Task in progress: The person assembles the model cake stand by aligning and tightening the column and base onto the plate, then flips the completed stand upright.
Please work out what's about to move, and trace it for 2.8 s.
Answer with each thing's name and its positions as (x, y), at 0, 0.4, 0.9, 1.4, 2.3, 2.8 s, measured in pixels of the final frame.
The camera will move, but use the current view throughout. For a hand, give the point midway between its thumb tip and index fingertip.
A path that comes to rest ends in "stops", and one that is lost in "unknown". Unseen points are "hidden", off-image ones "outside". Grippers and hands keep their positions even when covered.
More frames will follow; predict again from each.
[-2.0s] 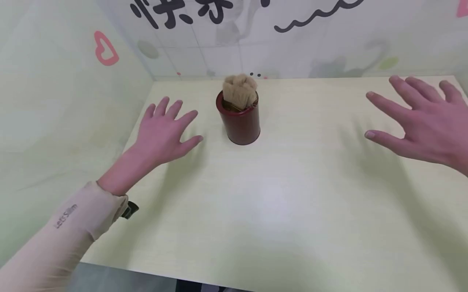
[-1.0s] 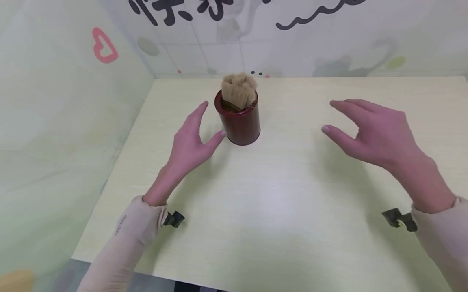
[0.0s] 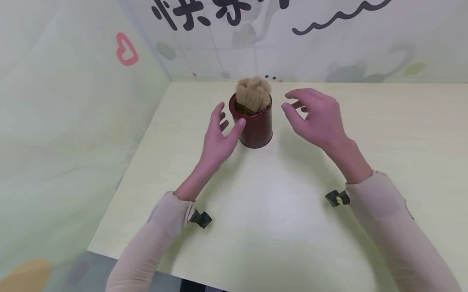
medium paintbrush with orange handle: hidden hidden hidden (257, 106) (258, 99) (284, 77)
right hand: (278, 102) (254, 98) (249, 98) (251, 96) (270, 74) (310, 49)

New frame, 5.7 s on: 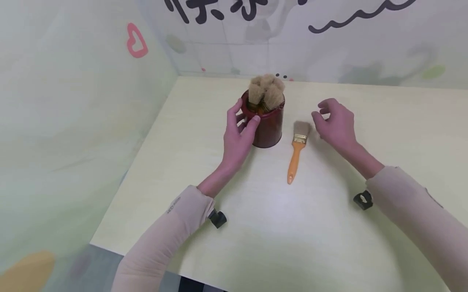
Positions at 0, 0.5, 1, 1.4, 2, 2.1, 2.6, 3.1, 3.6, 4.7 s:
narrow paintbrush with orange handle: hidden hidden hidden hidden hidden hidden hidden hidden (265, 106) (284, 96)
right hand: (307, 109) (281, 93) (260, 87) (250, 91) (256, 93) (257, 94) (269, 83) (278, 79) (259, 103) (302, 80)

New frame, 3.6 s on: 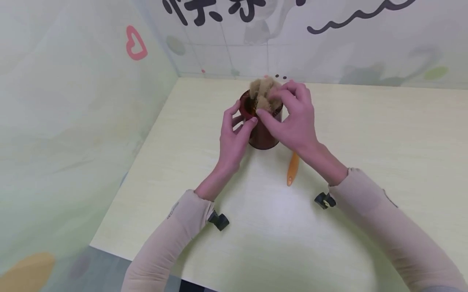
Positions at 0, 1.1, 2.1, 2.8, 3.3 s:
narrow paintbrush with orange handle: (263, 109) (281, 99) (322, 149) (312, 156) (313, 157)
right hand: (257, 105) (299, 82) (328, 121) (312, 130) (313, 134)

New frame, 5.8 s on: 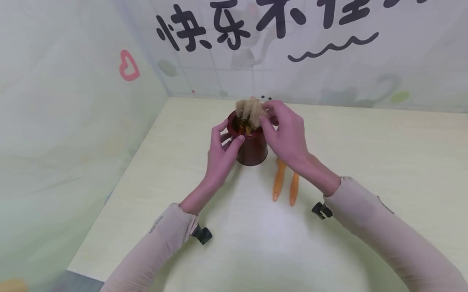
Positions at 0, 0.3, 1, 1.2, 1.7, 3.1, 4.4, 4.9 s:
wide paintbrush with orange handle: (250, 130) (252, 128) (258, 125) (259, 123) (274, 106) (304, 161) (310, 175) (310, 178)
right hand: (254, 113) (258, 110) (270, 103) (273, 102) (295, 83) (318, 132) (318, 150) (314, 146)

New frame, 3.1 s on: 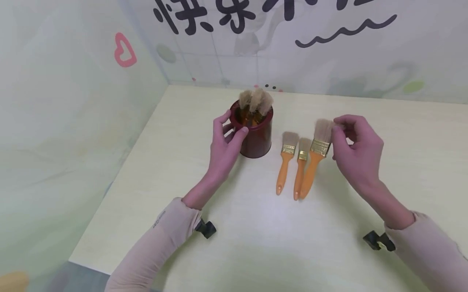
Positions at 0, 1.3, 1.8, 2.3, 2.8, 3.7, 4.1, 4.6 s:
wide paintbrush with orange handle: (316, 157) (319, 171) stops
wide paintbrush with orange handle: hidden hidden hidden hidden hidden (261, 118) (262, 117) (267, 103)
right hand: (327, 125) (324, 144) (320, 139) (314, 124) (280, 107) (259, 99) (259, 99) (266, 92)

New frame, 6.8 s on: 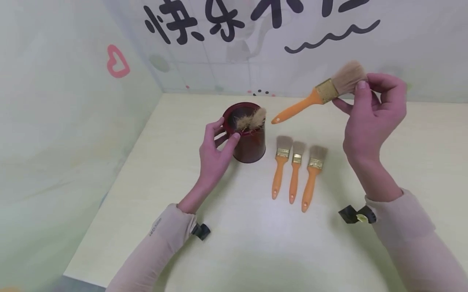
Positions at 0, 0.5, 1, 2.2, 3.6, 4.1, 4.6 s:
wide paintbrush with orange handle: (319, 96) (317, 129) (326, 162) (333, 173) (326, 174) stops
right hand: (354, 82) (340, 108) (341, 135) (340, 146) (292, 132) (251, 115) (237, 120)

